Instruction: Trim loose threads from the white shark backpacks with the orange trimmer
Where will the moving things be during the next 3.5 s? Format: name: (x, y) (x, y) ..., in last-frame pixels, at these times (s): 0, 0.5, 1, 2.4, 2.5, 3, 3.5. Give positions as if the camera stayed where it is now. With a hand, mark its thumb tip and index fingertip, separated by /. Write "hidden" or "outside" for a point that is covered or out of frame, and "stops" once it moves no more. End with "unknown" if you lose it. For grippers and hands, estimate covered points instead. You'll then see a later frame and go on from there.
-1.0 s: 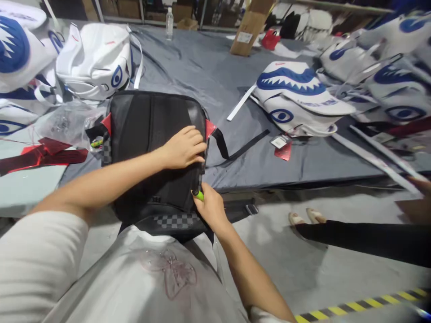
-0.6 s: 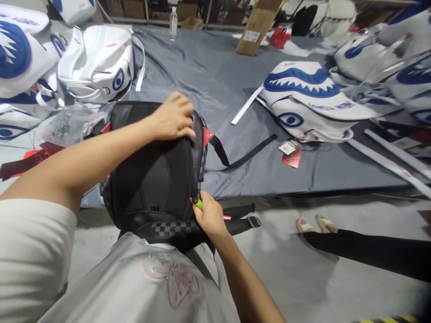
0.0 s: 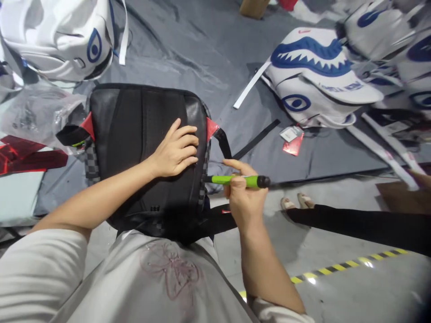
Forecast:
black backpack with checkered sides: (148, 157) (147, 150) (149, 158) (150, 173) (150, 174) (154, 173) (153, 167)
green marker with black ends: (237, 181) (227, 167) (220, 162) (76, 141) (75, 141) hidden hidden
green thread burner with metal tip: (79, 144) hidden hidden hidden hidden hidden (89, 142)
left hand: (199, 161)/(194, 158) (190, 160)/(187, 157) (199, 172)/(200, 159) (63, 142)/(61, 135) (66, 144)/(59, 138) (85, 138)/(87, 134) (98, 139)/(84, 135)
right hand: (229, 172)/(221, 163) (209, 157)/(209, 162) (212, 154)/(206, 159) (164, 171)/(166, 168) (164, 172)/(165, 169) (163, 173)/(161, 170) (163, 174)/(160, 172)

